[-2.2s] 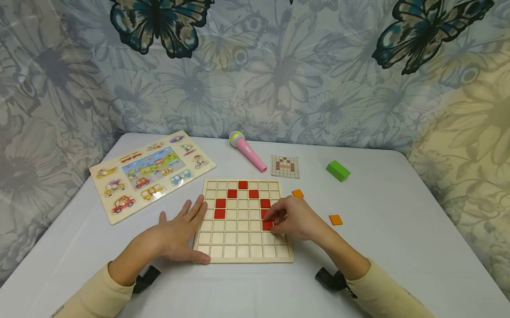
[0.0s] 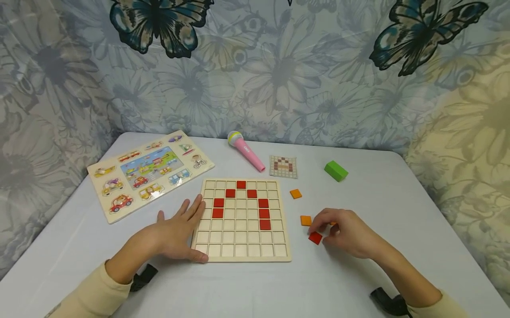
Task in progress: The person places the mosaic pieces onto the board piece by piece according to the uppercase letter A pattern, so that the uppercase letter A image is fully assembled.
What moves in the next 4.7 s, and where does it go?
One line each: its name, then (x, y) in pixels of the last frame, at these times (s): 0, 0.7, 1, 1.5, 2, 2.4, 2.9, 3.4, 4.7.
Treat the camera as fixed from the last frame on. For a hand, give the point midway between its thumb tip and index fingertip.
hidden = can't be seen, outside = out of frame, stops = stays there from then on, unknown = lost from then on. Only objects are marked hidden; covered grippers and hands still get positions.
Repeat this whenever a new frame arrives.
red square mosaic tile: (316, 238) (315, 238) (312, 237) (309, 233) (292, 227) (272, 225) (241, 226) (223, 224) (217, 225)
right hand: (326, 237) (323, 238) (321, 239) (319, 234) (299, 229) (279, 228) (249, 228) (231, 227) (223, 228)

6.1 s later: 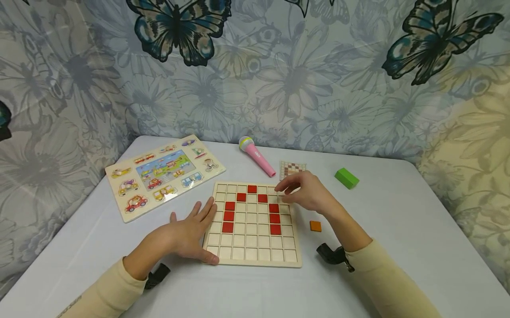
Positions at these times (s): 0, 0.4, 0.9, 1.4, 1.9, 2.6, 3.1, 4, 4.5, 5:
orange square mosaic tile: (306, 199) (306, 199) (306, 199) (307, 199) (307, 200) (306, 198) (299, 198) (265, 209) (247, 215) (242, 216)
right hand: (287, 196) (298, 193) (309, 196) (314, 202) (313, 202) (312, 201) (305, 200) (272, 212) (254, 218) (248, 218)

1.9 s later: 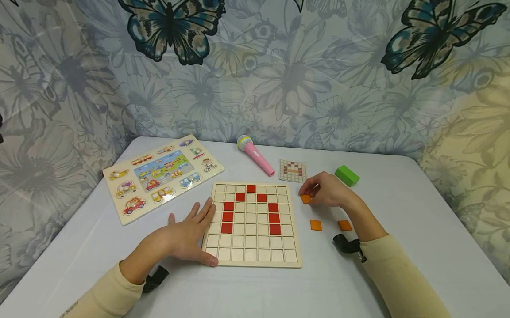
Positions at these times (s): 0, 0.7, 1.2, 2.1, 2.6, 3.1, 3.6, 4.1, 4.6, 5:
orange square mosaic tile: (306, 199) (305, 197) (298, 197) (264, 209) (246, 215) (241, 216) stops
right hand: (313, 201) (312, 200) (304, 199) (271, 212) (253, 218) (246, 219) (246, 219) (245, 220) (246, 220) (259, 214)

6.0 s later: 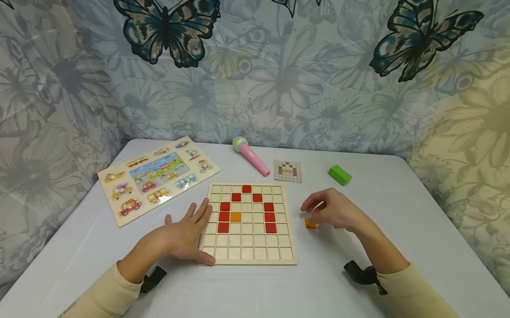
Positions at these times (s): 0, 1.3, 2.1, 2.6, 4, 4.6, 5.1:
orange square mosaic tile: (311, 223) (310, 222) (304, 218) (296, 210) (254, 215) (248, 216) (247, 216)
right hand: (313, 217) (320, 226) (313, 221) (303, 213) (262, 218) (256, 219) (254, 219)

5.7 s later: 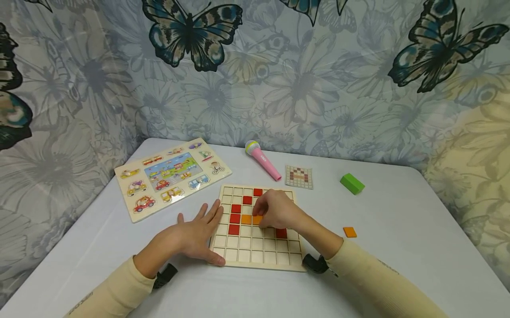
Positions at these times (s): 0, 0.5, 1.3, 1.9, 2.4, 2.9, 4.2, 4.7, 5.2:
orange square mosaic tile: (350, 232) (350, 232) (350, 232) (350, 232) (350, 232) (350, 232) (351, 231) (348, 229) (341, 225)
right hand: (264, 223) (265, 223) (284, 215) (313, 216) (335, 221) (349, 227) (359, 235) (355, 233) (346, 229)

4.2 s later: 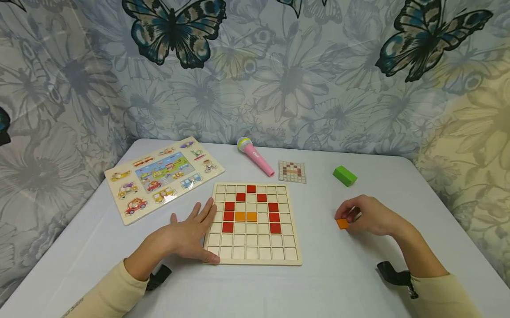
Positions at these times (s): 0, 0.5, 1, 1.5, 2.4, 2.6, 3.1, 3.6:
orange square mosaic tile: (343, 223) (340, 222) (333, 218) (317, 214) (279, 211) (272, 212) (265, 214) (263, 216)
right hand: (351, 227) (348, 225) (339, 221) (324, 216) (286, 215) (279, 215) (271, 218) (269, 219)

